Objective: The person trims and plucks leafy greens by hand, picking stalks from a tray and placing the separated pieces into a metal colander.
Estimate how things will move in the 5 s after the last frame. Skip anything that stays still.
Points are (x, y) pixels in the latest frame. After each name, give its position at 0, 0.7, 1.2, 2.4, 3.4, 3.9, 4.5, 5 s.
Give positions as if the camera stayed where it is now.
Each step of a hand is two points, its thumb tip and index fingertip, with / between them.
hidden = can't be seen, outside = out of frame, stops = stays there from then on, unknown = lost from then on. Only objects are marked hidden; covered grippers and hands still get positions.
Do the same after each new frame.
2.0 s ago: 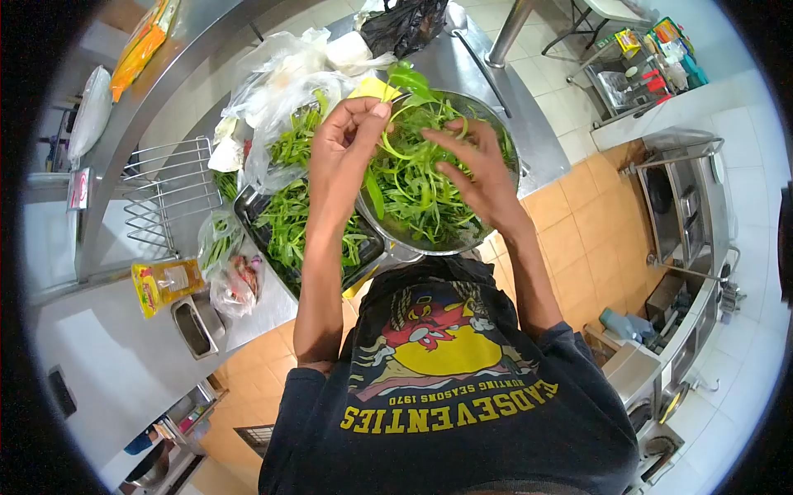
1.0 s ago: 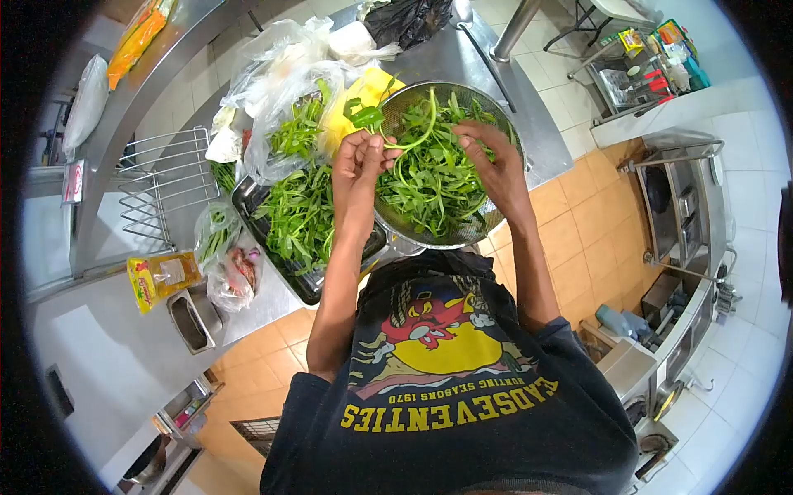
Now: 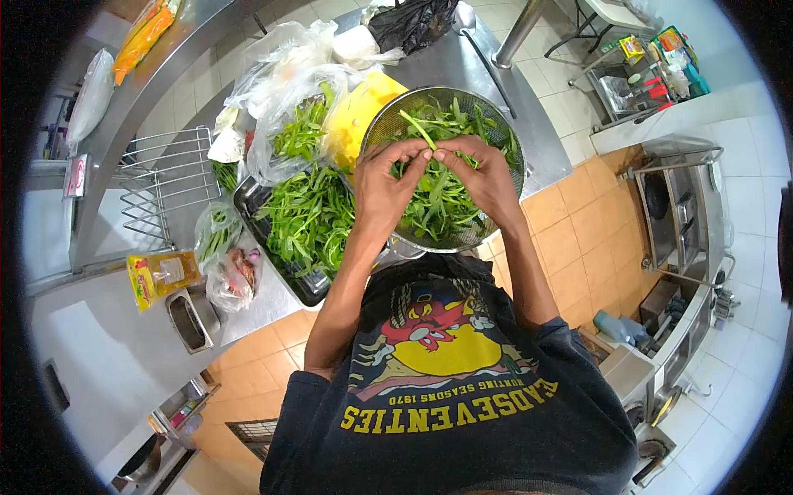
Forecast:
long curved leafy stalk: (420, 130) (425, 137) (415, 157) (423, 138) (429, 139) (425, 153) (420, 161) hidden
left hand: (427, 157)/(422, 146) (378, 140)/(377, 130) (399, 155)/(397, 147) (257, 180)/(257, 174) (374, 142)/(370, 119) (415, 160)/(412, 151) (413, 166)/(411, 158) (393, 150)/(397, 146)
right hand: (438, 157)/(436, 149) (448, 155)/(449, 147) (446, 158)/(436, 150) (452, 151)/(448, 144) (454, 151)/(451, 144) (438, 160)/(438, 149) (431, 166)/(431, 156) (437, 150)/(439, 142)

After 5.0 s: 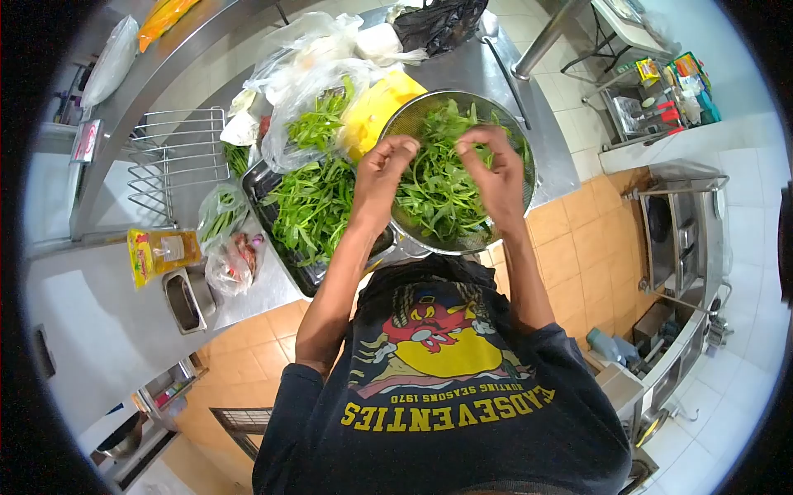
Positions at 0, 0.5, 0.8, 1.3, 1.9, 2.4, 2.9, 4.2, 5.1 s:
thin pale green stalk: hidden hidden hidden hidden (421, 142) (414, 126) (421, 137) (430, 156) hidden
left hand: (412, 147)/(415, 144) (308, 178)/(310, 169) (295, 193)/(289, 179) (439, 158)/(436, 155) (385, 142)/(397, 146) (378, 137)/(390, 140) (384, 142)/(393, 145) (421, 159)/(421, 150) (283, 199)/(283, 190)
right hand: (455, 152)/(458, 144) (471, 156)/(472, 145) (467, 151)/(467, 141) (451, 164)/(453, 151) (450, 159)/(451, 151) (462, 150)/(460, 135) (450, 147)/(450, 140) (440, 162)/(441, 151) (482, 133)/(481, 129)

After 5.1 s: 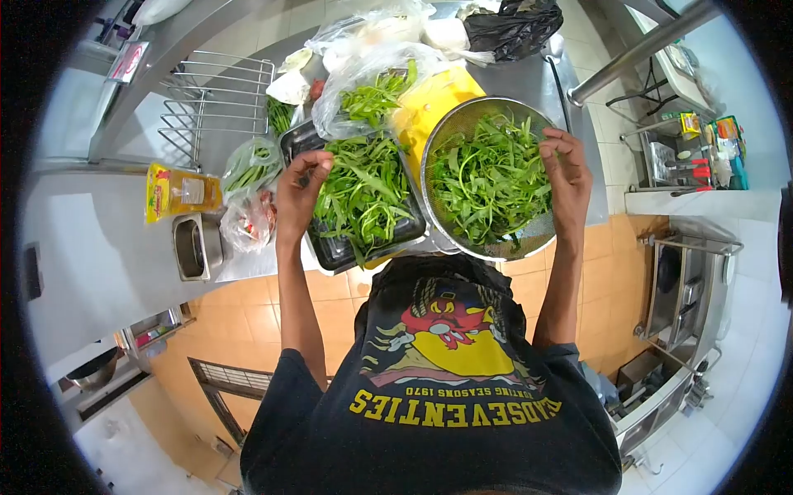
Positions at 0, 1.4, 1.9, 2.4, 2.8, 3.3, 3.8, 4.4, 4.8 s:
thin stalk with a broad leaf: hidden (482, 133) (477, 134) (485, 138) (490, 147) (494, 155) (450, 146) hidden hidden
small green leaf sprig: hidden hidden hidden hidden hidden hidden hidden (473, 179) (424, 180)
left hand: (328, 165)/(328, 156) (474, 138)/(474, 137) (462, 131)/(465, 134) (486, 146)/(484, 150) (495, 151)/(487, 124) (488, 163)/(486, 152) (456, 143)/(460, 145) (340, 184)/(337, 172) (334, 188)/(329, 181)
right hand: (542, 150)/(542, 145) (509, 161)/(506, 147) (512, 160)/(510, 150) (494, 164)/(502, 153) (502, 163)/(503, 154) (503, 163)/(504, 153) (513, 156)/(516, 148) (483, 162)/(481, 149) (430, 169)/(427, 158)

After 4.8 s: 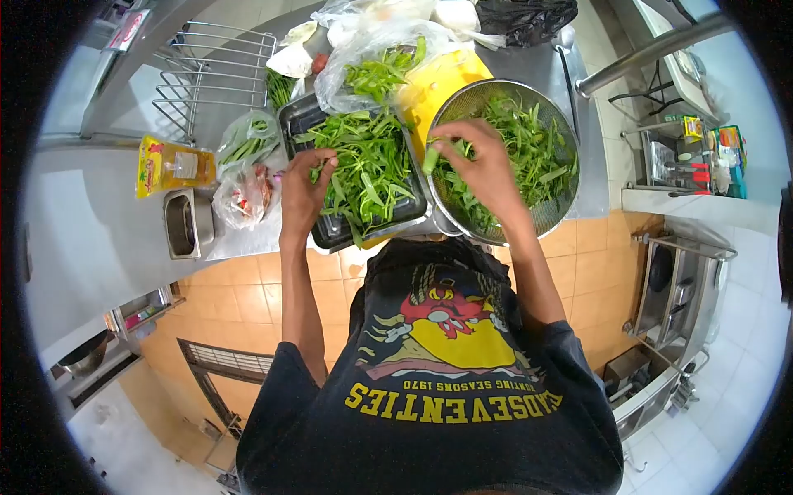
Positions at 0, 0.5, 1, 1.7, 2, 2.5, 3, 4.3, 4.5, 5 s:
thick light green stalk: hidden hidden hidden hidden hidden (587, 146) (569, 132) (558, 135) (560, 135) (542, 123)
left hand: (335, 162)/(330, 155) (360, 230)/(342, 221) (333, 200)/(324, 187) (418, 154)/(419, 145) (468, 168)/(469, 159) (548, 149)/(546, 140) (544, 143)/(534, 127) (529, 113)/(525, 103) (539, 135)/(530, 125) (527, 150)/(529, 141)
right hand: (438, 147)/(436, 135) (430, 157)/(427, 149) (410, 187)/(403, 176) (549, 167)/(546, 157) (521, 188)/(529, 180) (594, 147)/(579, 135) (571, 137)/(551, 130) (563, 141)/(551, 140) (562, 141)/(553, 143) (541, 143)/(536, 134)

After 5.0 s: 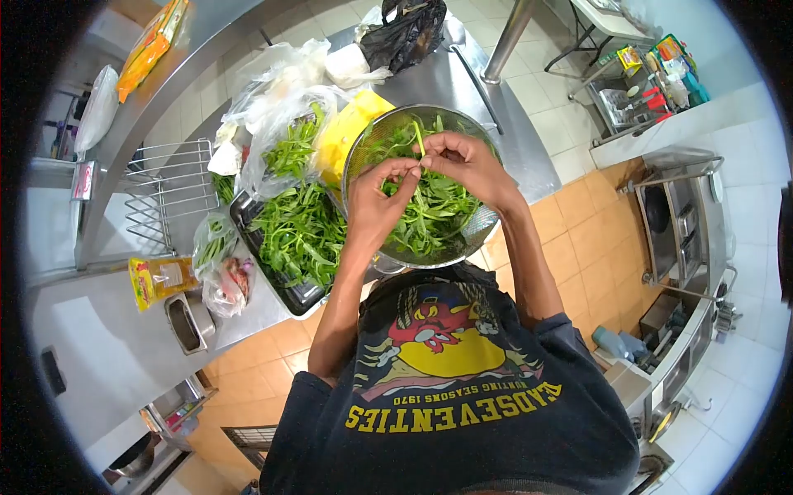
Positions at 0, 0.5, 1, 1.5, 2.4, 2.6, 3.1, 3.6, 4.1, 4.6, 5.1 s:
thick light green stalk: (420, 141) (405, 152) (442, 126) (442, 120) (445, 130) (435, 132) (430, 138) (425, 149) (420, 157) (407, 165) hidden
left hand: (416, 173)/(416, 163) (412, 171)/(409, 169) (288, 133)/(292, 132) (310, 134)/(310, 126) (296, 137)/(293, 128) (275, 148)/(271, 138) (403, 146)/(400, 130) (412, 154)/(409, 144) (413, 164)/(410, 156) (401, 167)/(404, 168) (297, 216)/(290, 205)
right hand: (424, 160)/(420, 154) (429, 169)/(418, 152) (463, 140)/(452, 127) (460, 136)/(453, 128) (470, 136)/(460, 127) (463, 140)/(454, 131) (452, 145)/(444, 139) (438, 155)/(437, 146) (429, 162)/(429, 155) (414, 168)/(412, 159) (460, 142)/(459, 136)

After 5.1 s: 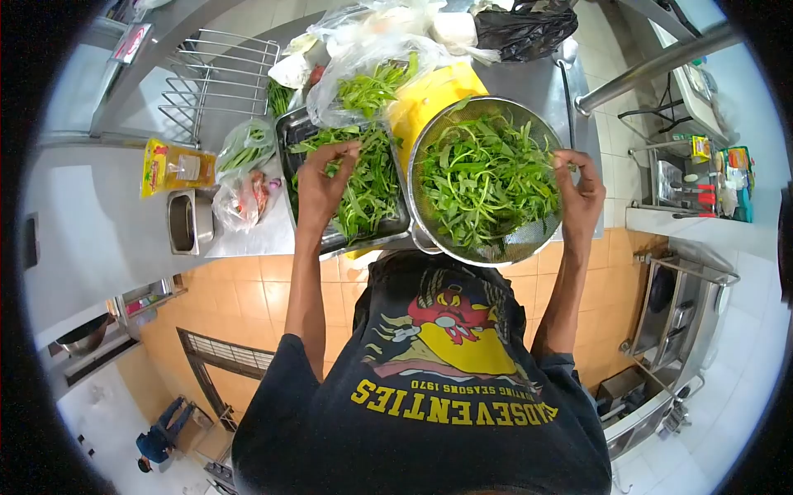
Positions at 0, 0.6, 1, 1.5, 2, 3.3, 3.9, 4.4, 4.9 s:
green sprig with a pointed leaf: hidden hidden hidden hidden hidden hidden (517, 156) (510, 132) (500, 149)
left hand: (359, 158)/(355, 145) (323, 174)/(314, 140) (352, 189)/(342, 144) (367, 157)/(362, 142) (377, 144)/(385, 138) (510, 183)/(513, 163) (510, 160)/(510, 152) (479, 110)/(483, 107) (482, 116)/(494, 114)
right hand: (555, 163)/(556, 157) (557, 165)/(559, 161) (554, 163)/(555, 160) (554, 165)/(555, 163) (556, 172)/(558, 168) (529, 166)/(529, 154) (528, 161)/(525, 151) (525, 168)/(524, 154) (539, 163)/(522, 155)

